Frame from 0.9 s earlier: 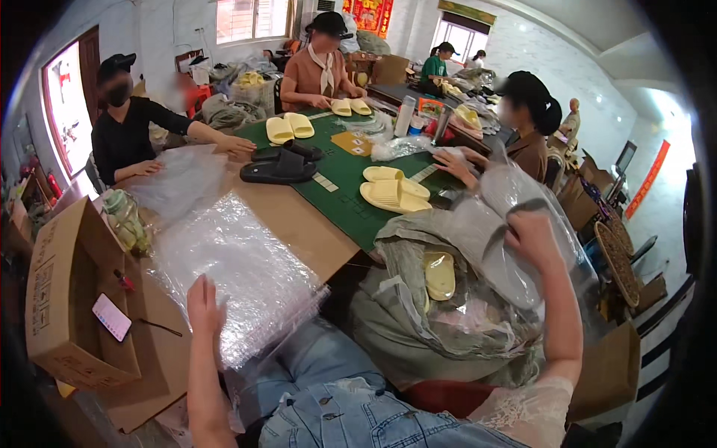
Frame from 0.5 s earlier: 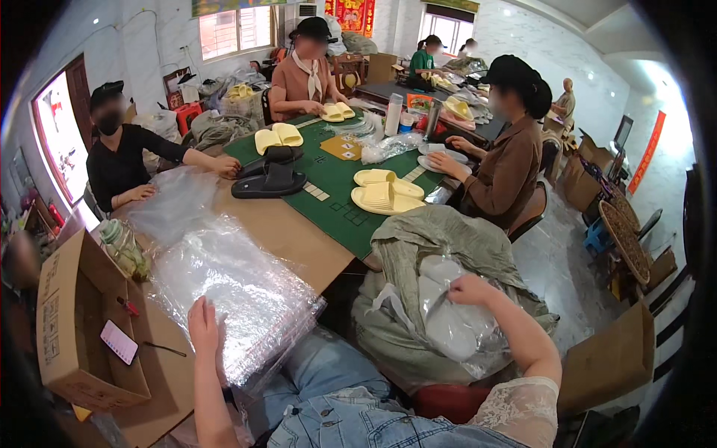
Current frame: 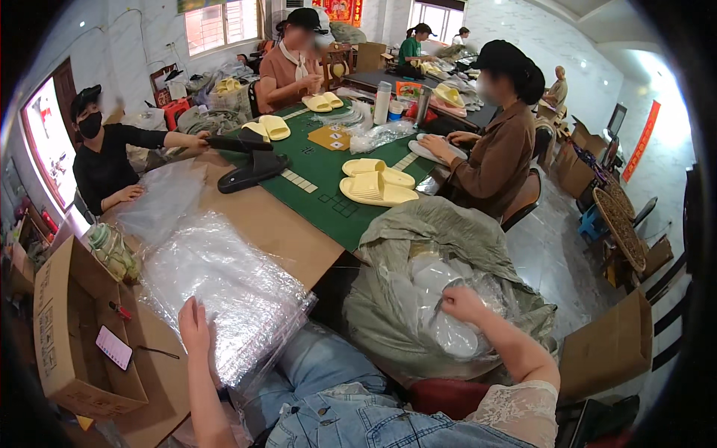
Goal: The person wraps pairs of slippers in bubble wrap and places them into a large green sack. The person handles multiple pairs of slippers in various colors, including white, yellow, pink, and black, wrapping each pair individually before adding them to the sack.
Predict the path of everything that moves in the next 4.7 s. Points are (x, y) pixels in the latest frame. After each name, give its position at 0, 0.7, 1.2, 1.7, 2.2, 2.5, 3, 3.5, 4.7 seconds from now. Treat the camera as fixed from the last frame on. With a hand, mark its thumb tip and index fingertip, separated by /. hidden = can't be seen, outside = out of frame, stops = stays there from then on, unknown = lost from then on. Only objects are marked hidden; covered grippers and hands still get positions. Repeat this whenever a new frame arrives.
bagged pair of white slippers: (446, 307) (428, 300) stops
pair of yellow slippers: (379, 183) (379, 183) (377, 184) (321, 208) (248, 338) (267, 274) (288, 251) (280, 338) (289, 327)
left hand: (199, 309)/(192, 299) (206, 311)/(195, 299) (216, 316)/(199, 302) (218, 312)/(200, 297) (216, 313)/(200, 298) (219, 311)/(205, 298) (255, 334)/(237, 310) (233, 306)/(234, 306) (224, 298)/(225, 289)
right hand: (444, 304)/(447, 302) (411, 199)/(412, 196) (390, 187)/(393, 173) (336, 205)/(339, 204) (259, 328)/(256, 323) (274, 265)/(278, 259) (300, 242)/(298, 232) (296, 329)/(284, 315) (300, 327)/(291, 318)

